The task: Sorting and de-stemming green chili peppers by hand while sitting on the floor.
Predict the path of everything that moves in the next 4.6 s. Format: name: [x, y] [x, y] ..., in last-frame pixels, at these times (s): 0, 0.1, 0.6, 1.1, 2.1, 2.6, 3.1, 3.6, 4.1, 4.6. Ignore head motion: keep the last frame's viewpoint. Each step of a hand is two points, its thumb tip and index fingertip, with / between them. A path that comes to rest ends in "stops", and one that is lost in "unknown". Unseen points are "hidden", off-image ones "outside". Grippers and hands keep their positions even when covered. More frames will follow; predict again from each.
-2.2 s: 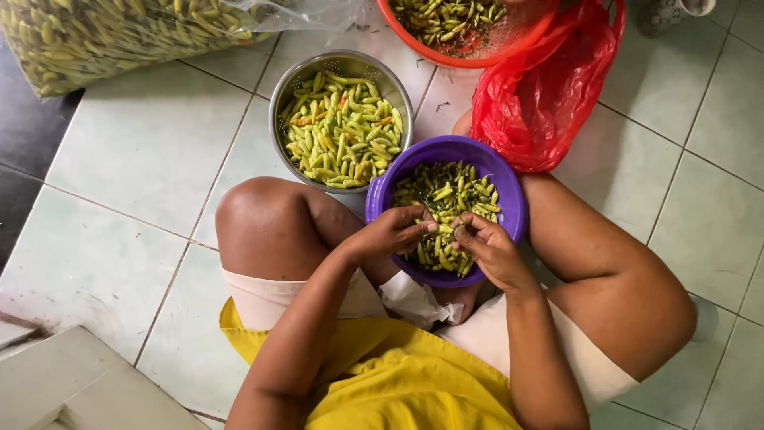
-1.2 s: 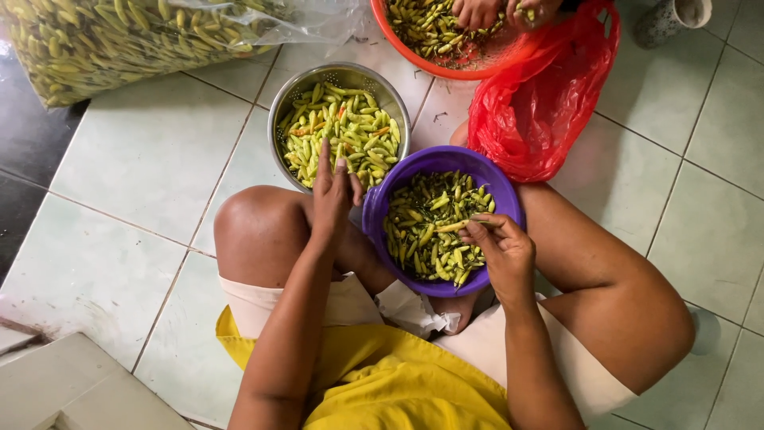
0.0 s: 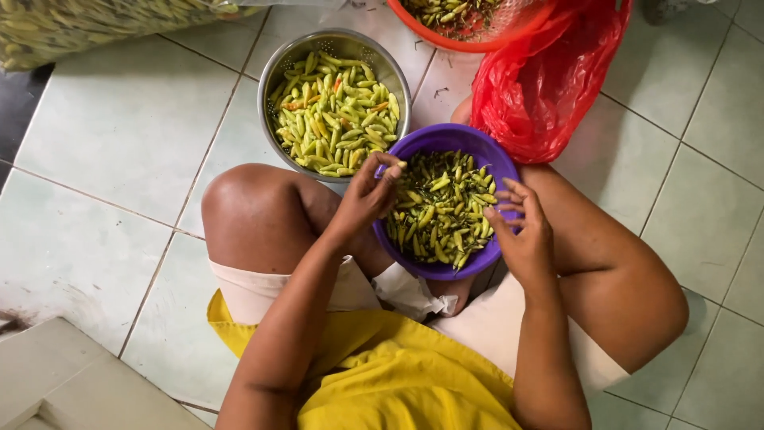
green chili pepper: [398, 165] [394, 158] [356, 155] hidden hidden hidden hidden hidden hidden hidden
green chili pepper: hidden hidden [468, 233] [497, 207] [434, 216] [410, 196] [408, 195] hidden hidden hidden
green chili pepper: hidden hidden hidden hidden hidden hidden hidden [446, 201] [433, 209] [422, 202]
left hand: [396, 169]/[403, 163] [390, 163]/[397, 158] [362, 149]/[370, 141] [337, 137]/[329, 106] [437, 217]/[438, 218] [424, 198]/[428, 198] [419, 197]/[420, 205] [429, 211]/[429, 214] [430, 216]/[445, 215] [425, 207]/[432, 217]
right hand: [486, 211]/[506, 184] [472, 241]/[480, 223] [462, 239]/[466, 230] [491, 216]/[496, 213] [446, 226]/[444, 228] [484, 198]/[491, 173] [480, 193]/[484, 188] [461, 198]/[464, 189] [445, 210]/[445, 209] [474, 213]/[476, 205]

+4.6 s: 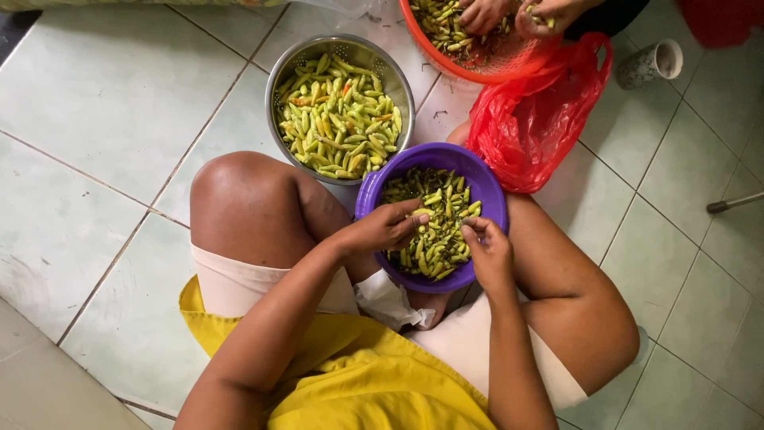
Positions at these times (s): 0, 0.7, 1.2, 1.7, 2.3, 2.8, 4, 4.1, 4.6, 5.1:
green chili pepper: hidden hidden hidden [446, 204] [419, 186] [396, 170] hidden hidden hidden hidden
left hand: [424, 218]/[429, 229] [419, 214]/[415, 204] [345, 130]/[368, 120] [422, 197]/[439, 192] [424, 230]/[420, 232] [397, 174]/[400, 168] [435, 230]/[430, 215] [436, 228]/[430, 210] [432, 226]/[430, 218] [432, 228]/[430, 224]
right hand: [463, 229]/[465, 223] [460, 194]/[464, 195] [478, 213]/[478, 203] [460, 209]/[464, 201] [462, 234]/[459, 237] [431, 207]/[435, 186] [447, 217]/[451, 204] [451, 218]/[453, 206] [440, 235]/[439, 231] [441, 240]/[441, 236]

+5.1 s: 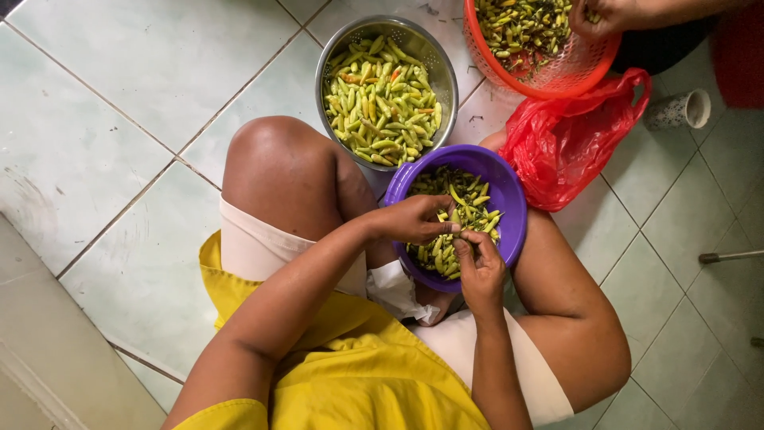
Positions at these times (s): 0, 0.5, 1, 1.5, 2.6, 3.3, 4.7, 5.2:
green chili pepper: hidden hidden hidden hidden [454, 202] [453, 192] [452, 182] [456, 171]
left hand: [454, 225]/[450, 221] [457, 223]/[451, 217] [438, 167]/[435, 132] [433, 170]/[443, 142] [458, 211]/[460, 201] [458, 197]/[461, 204] [452, 189]/[452, 199] [455, 180]/[454, 186]
right hand: [458, 239]/[458, 235] [474, 237]/[472, 218] [468, 145]/[484, 122] [444, 219]/[452, 215] [485, 207]/[479, 210] [462, 233]/[467, 225] [444, 217]/[449, 203] [452, 235]/[455, 224]

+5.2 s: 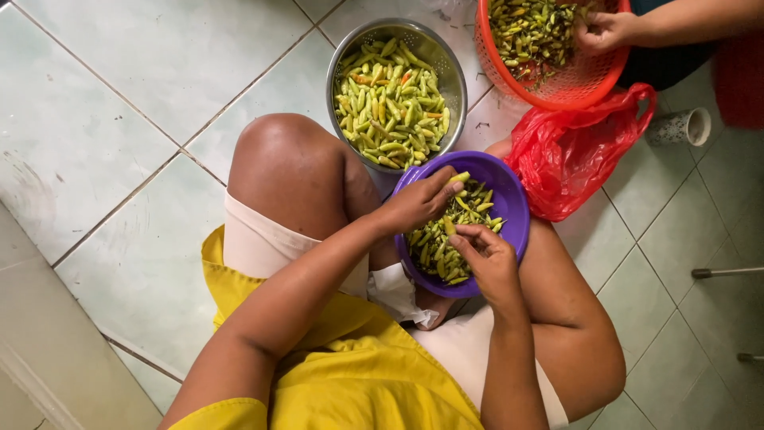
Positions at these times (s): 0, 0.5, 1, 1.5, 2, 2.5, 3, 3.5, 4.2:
green chili pepper: [460, 178] [463, 197] [438, 180] hidden hidden hidden hidden hidden hidden
green chili pepper: [450, 226] [454, 223] [430, 150] hidden hidden hidden hidden hidden hidden
left hand: [458, 187]/[456, 193] [463, 202]/[459, 209] [439, 153]/[443, 157] [422, 141]/[399, 100] [464, 205]/[467, 197] [460, 201]/[467, 178] [458, 202]/[472, 174] [449, 196]/[466, 156] [423, 165]/[408, 108]
right hand: [452, 240]/[455, 229] [460, 229]/[461, 228] [460, 227]/[456, 214] [468, 218]/[468, 207] [466, 221]/[471, 211] [475, 205]/[477, 200] [472, 206]/[463, 207] [463, 211]/[468, 193] [464, 214]/[469, 203]

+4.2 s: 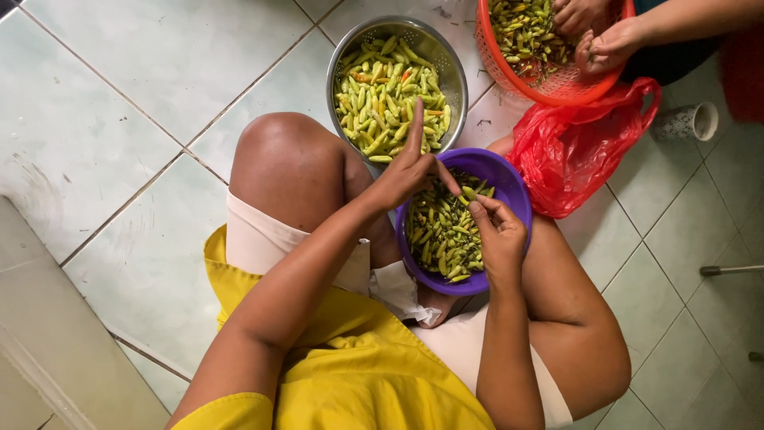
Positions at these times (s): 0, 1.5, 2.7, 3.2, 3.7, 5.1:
left hand: [429, 155]/[415, 97] [468, 188]/[493, 181] [419, 136]/[450, 131] [427, 145]/[456, 141] [444, 166]/[463, 159] [468, 213]/[463, 211]
right hand: [471, 205]/[475, 195] [398, 119]/[385, 112] [472, 163]/[480, 143] [443, 214]/[452, 199] [461, 216]/[460, 201] [475, 216]/[474, 214]

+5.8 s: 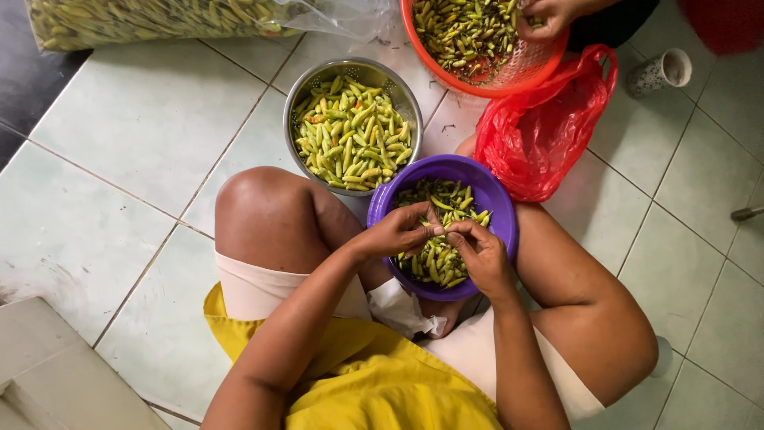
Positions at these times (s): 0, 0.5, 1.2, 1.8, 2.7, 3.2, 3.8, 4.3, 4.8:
green chili pepper: hidden hidden hidden hidden [438, 226] [425, 217] [426, 224] [407, 198] hidden
left hand: [439, 231]/[436, 232] [438, 232]/[437, 232] [439, 239]/[436, 235] [424, 217]/[422, 214] [434, 217]/[434, 224] [429, 214]/[429, 222] [431, 224]/[428, 224] [405, 186]/[408, 182] [337, 148]/[320, 122]
right hand: [448, 231]/[442, 232] [453, 232]/[447, 233] [454, 225]/[458, 217] [430, 232]/[430, 227] [440, 233]/[449, 223] [438, 244]/[433, 238] [437, 236]/[442, 233] [463, 232]/[470, 212] [434, 247]/[428, 235]

